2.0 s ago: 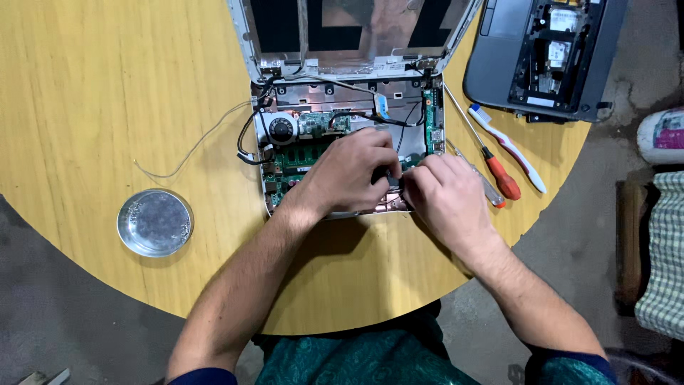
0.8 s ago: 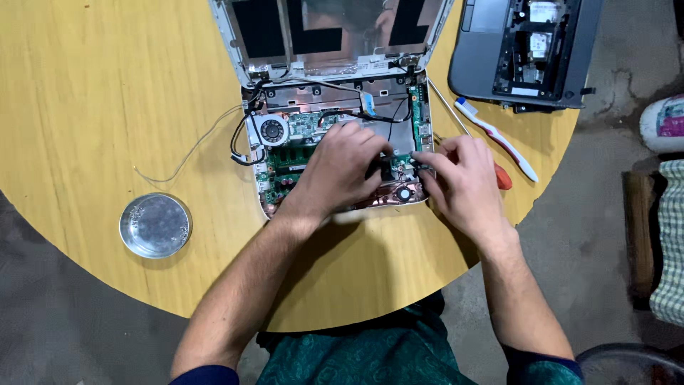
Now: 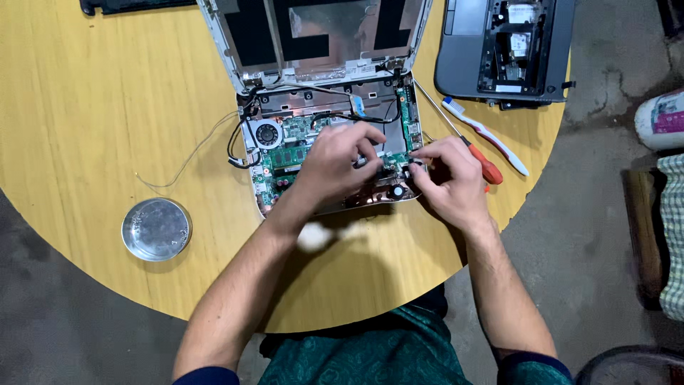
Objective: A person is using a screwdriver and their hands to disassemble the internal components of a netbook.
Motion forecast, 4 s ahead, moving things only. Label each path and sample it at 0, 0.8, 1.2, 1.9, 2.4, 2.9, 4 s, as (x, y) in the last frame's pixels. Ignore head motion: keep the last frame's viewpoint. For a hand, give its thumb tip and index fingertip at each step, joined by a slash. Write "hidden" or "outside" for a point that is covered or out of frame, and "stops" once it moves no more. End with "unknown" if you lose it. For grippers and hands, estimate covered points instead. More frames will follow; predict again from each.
thin speaker wire with small white connector: (395, 178) (390, 179) (379, 182) (372, 181) (370, 181) (383, 178) (394, 170)
left hand: (378, 161)/(385, 141) (364, 195)/(355, 177) (361, 189)/(353, 186) (361, 187)/(353, 184) (360, 186)/(352, 180) (370, 182)/(360, 182) (382, 178)/(389, 163)
right hand: (412, 165)/(414, 156) (413, 165)/(411, 172) (394, 192)/(393, 192) (367, 207)/(373, 189) (366, 204)/(374, 176) (409, 173)/(403, 155) (406, 163)/(409, 162)

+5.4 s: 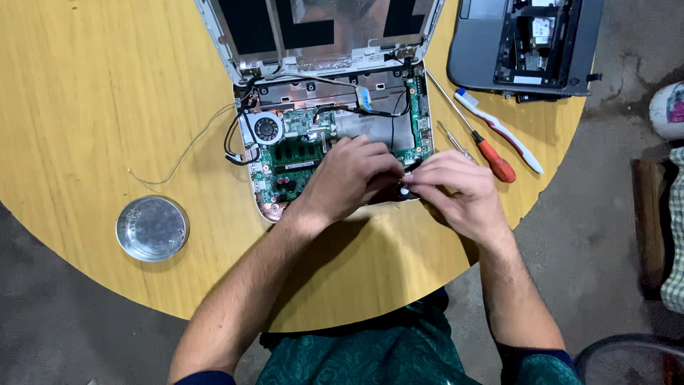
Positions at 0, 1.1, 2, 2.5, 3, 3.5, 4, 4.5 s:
thin speaker wire with small white connector: (405, 176) (406, 173) (407, 174) (399, 177) (401, 193) (403, 198) (406, 189) (403, 181)
left hand: (400, 176)/(398, 174) (396, 176)/(392, 169) (403, 179)/(403, 167) (382, 186)/(381, 179) (384, 201)/(382, 194) (385, 213)/(385, 209) (390, 203)/(388, 199) (376, 171)/(376, 165)
right hand: (407, 186)/(406, 182) (420, 179)/(415, 171) (411, 177)/(416, 166) (416, 168)/(409, 162) (414, 195)/(411, 188) (415, 190)/(415, 184) (417, 184)/(418, 175) (423, 179)/(422, 168)

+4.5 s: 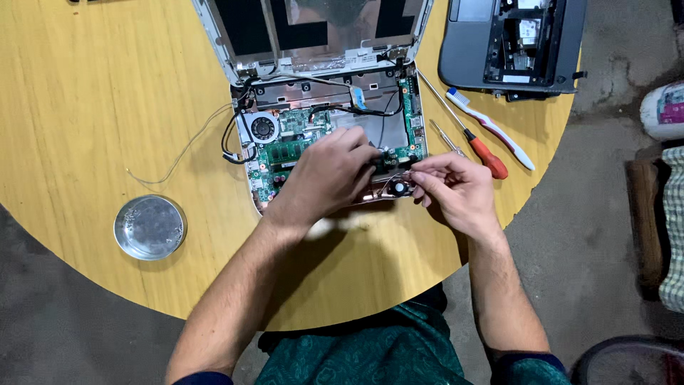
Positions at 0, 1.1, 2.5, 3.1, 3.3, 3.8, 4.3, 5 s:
thin speaker wire with small white connector: (398, 178) (406, 175) (411, 176) (407, 179) (407, 176) (394, 179) (390, 178) (384, 178)
left hand: (371, 168)/(371, 162) (400, 178)/(401, 173) (408, 179)/(409, 159) (401, 176)/(417, 163) (401, 168)/(420, 161) (377, 155)/(383, 157) (378, 156)/(384, 151) (371, 170)/(374, 164)
right hand: (417, 175)/(416, 164) (412, 184)/(413, 165) (418, 175)/(415, 167) (411, 183)/(411, 173) (412, 174)/(412, 168) (408, 164)/(407, 166) (405, 165)/(406, 168) (397, 160)/(399, 162)

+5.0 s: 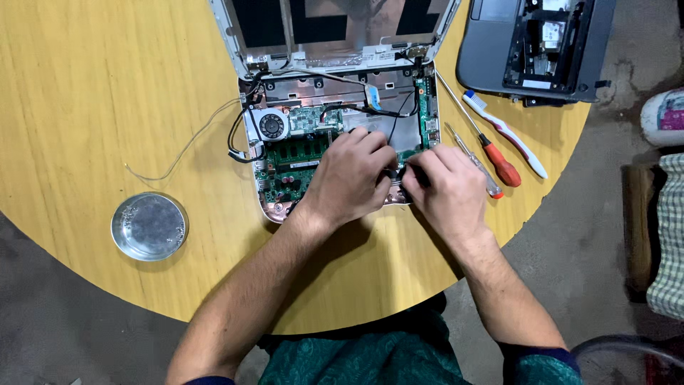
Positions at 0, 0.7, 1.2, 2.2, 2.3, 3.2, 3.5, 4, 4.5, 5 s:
thin speaker wire with small white connector: (397, 181) (394, 177) (395, 180) (396, 179) (397, 180) (399, 178) (399, 177) (401, 170) stops
left hand: (383, 172)/(387, 166) (385, 171)/(387, 168) (381, 174)/(385, 168) (381, 174)/(385, 170) (380, 173)/(385, 170) (380, 178)/(385, 172) (381, 177)/(385, 173) (388, 172)/(390, 165) (390, 168)/(391, 162) (400, 164)/(394, 162)
right hand: (411, 162)/(413, 165) (411, 165)/(415, 169) (409, 171)/(418, 172) (410, 168)/(416, 169) (412, 169)/(417, 170) (415, 169)/(420, 167) (413, 166)/(421, 169) (411, 166)/(418, 170) (409, 168)/(416, 168) (408, 179)/(407, 159)

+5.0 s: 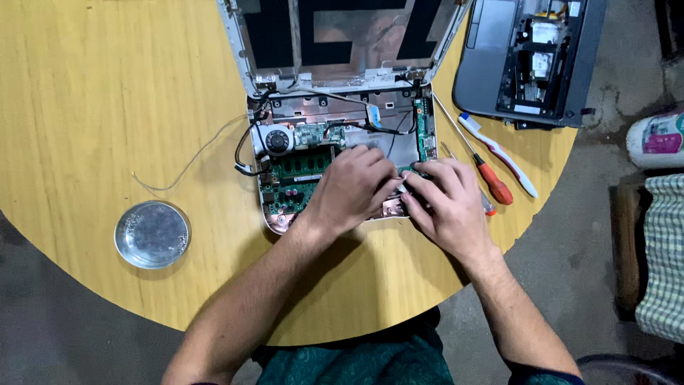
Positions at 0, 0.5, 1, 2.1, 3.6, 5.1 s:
thin speaker wire with small white connector: (399, 187) (407, 191) (413, 184) (407, 185) (404, 184) (418, 181)
left hand: (397, 180)/(391, 178) (384, 180)/(389, 177) (401, 199)/(393, 192) (405, 213)/(406, 191) (404, 209)/(397, 194) (411, 179)/(408, 175)
right hand: (404, 194)/(404, 176) (441, 184)/(440, 165) (429, 179)/(424, 177) (422, 179)/(415, 180) (417, 179)/(416, 183) (431, 176)/(425, 182)

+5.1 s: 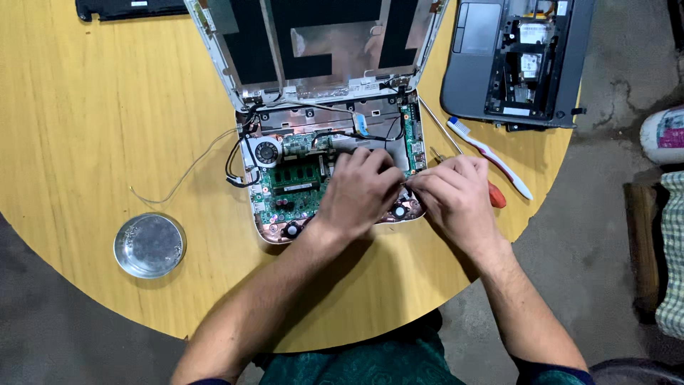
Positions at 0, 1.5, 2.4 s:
thin speaker wire with small white connector: (405, 186) (404, 193) (386, 203)
left hand: (399, 184)/(396, 180) (387, 206)/(399, 185) (279, 191)/(275, 170)
right hand: (417, 181)/(411, 187) (413, 202)/(413, 186) (414, 205)/(419, 190)

